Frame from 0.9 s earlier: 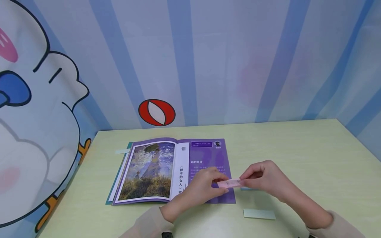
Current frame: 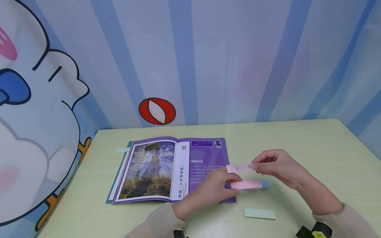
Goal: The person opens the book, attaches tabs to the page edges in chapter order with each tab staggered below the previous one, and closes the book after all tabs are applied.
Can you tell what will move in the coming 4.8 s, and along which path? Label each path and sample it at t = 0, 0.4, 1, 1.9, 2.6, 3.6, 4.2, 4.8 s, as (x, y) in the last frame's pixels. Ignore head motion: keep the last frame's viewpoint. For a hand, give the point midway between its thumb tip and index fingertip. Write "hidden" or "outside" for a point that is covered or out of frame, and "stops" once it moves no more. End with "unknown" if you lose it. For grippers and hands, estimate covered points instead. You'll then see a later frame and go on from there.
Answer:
pink tab with handwriting: (242, 168) (243, 160) (239, 153) (235, 157) stops
pink sticky note pad: (246, 184) (256, 195) (254, 198) stops
left hand: (237, 182) (246, 190) (244, 190) (223, 162) unknown
right hand: (247, 161) (248, 155) (244, 149) (237, 152) stops

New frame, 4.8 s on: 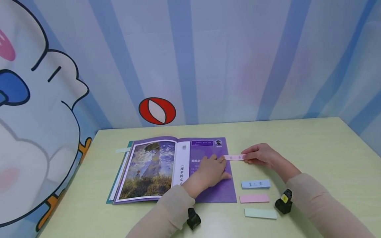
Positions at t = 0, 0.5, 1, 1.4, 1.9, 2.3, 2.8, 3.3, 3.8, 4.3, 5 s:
left hand: (226, 163) (229, 162) (227, 159) (225, 159) (224, 162) (228, 162) (224, 160) (213, 169) (206, 181) (202, 185) (202, 186)
right hand: (237, 152) (237, 152) (237, 152) (237, 152) (237, 152) (237, 152) (237, 151) (241, 151) (235, 158) (229, 162) (229, 163)

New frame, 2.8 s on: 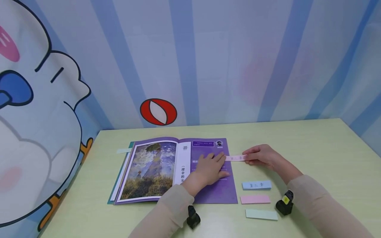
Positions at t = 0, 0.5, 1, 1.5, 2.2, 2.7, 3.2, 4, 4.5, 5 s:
pink tab with handwriting: (236, 158) (236, 158) (236, 157) (236, 157) (236, 157) (236, 157) (236, 157) (233, 146) (228, 140) hidden
left hand: (225, 161) (214, 169) (207, 182) (203, 186) stops
right hand: (238, 152) (242, 152) (236, 158) (230, 163) (230, 163) (230, 163) (230, 164) (226, 162) (221, 159) (209, 160)

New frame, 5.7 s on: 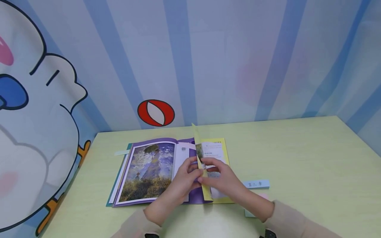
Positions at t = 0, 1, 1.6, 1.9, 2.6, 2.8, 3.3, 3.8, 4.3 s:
pink tab with handwriting: hidden (166, 149) (145, 148) (134, 150) (125, 160) (122, 163) stops
left hand: (200, 160) (183, 161) (161, 161) (149, 162) (134, 167) (132, 168) (127, 172) (128, 168) (165, 166)
right hand: (198, 164) (191, 166) (184, 176) (179, 180) (172, 190) (171, 193) (170, 201) stops

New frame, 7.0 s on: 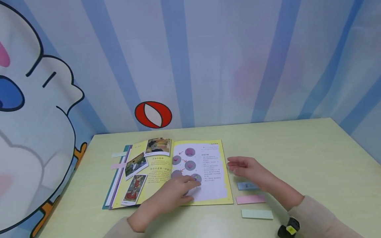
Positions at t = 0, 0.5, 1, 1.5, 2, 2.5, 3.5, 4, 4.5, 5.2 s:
left hand: (197, 186) (203, 191) (203, 192) (202, 191) (202, 190) (203, 190) (205, 187) (211, 179) (208, 162) (201, 161)
right hand: (226, 161) (226, 160) (226, 160) (226, 161) (226, 159) (222, 159) (220, 157) (214, 156) (205, 158) (196, 164)

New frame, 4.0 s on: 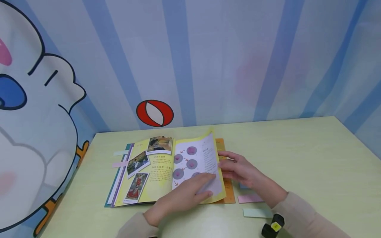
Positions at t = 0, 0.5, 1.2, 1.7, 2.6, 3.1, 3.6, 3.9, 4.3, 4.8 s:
left hand: (212, 178) (209, 160) (202, 160) (188, 159) (146, 163) (136, 165) (131, 166) (131, 167) (134, 170) (155, 172)
right hand: (215, 155) (206, 156) (197, 163) (188, 165) (176, 173) (169, 181) (166, 194) (167, 198) unknown

